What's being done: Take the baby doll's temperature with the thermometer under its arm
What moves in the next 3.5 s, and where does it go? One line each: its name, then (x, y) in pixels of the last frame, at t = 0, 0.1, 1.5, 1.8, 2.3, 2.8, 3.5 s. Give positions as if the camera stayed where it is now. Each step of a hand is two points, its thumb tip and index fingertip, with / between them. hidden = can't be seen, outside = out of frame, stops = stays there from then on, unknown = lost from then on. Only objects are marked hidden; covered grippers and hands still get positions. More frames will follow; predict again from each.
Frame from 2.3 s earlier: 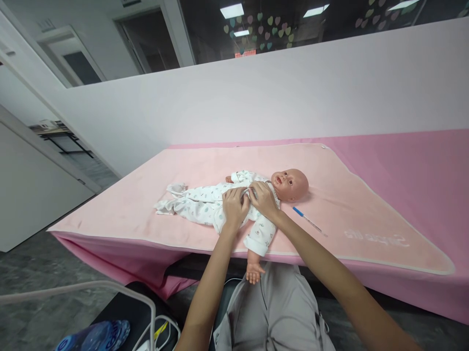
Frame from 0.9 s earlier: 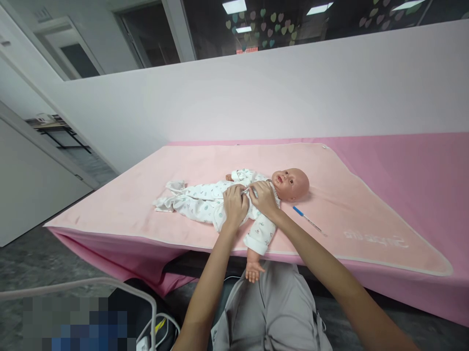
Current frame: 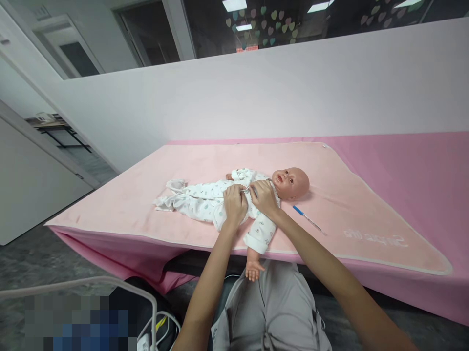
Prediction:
left hand: (242, 193)/(246, 191) (242, 193)/(246, 191) (230, 202)/(233, 194) (230, 201)/(233, 196) (230, 201)/(233, 198) (225, 198)/(229, 199) (227, 201)/(228, 196)
right hand: (251, 188)/(249, 190) (251, 188)/(249, 190) (233, 197)/(233, 197) (236, 196)/(236, 198) (235, 197)/(237, 199) (234, 195)/(235, 198) (264, 203)/(259, 200)

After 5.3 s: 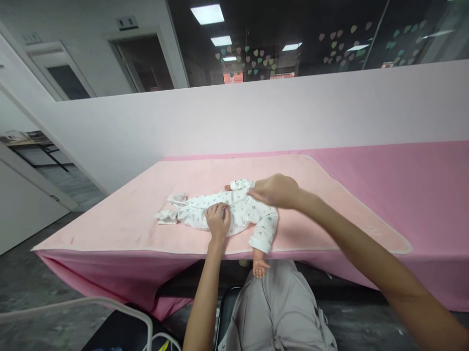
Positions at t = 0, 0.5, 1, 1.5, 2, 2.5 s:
left hand: (226, 210)/(229, 209) (226, 209)/(229, 209) (261, 192)/(261, 191) (259, 196)/(259, 194) (257, 193)/(260, 193) (254, 193)/(258, 194)

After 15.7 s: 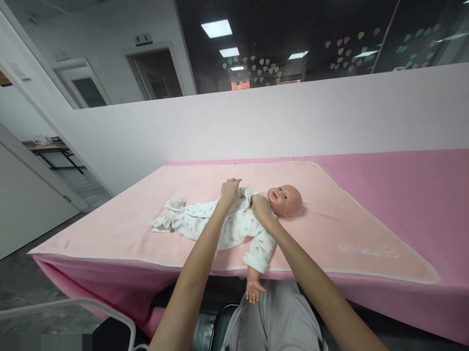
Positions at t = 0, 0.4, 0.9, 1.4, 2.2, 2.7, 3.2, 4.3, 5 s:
left hand: (236, 194)/(242, 184) (238, 191)/(242, 189) (245, 199)/(243, 191) (241, 191)/(240, 199) stops
right hand: (257, 202)/(253, 204) (257, 203)/(253, 204) (256, 201)/(250, 197) (275, 203)/(270, 201) (302, 180)/(302, 177) (288, 185)/(283, 186) (289, 185)/(292, 172) (287, 185)/(284, 186) unknown

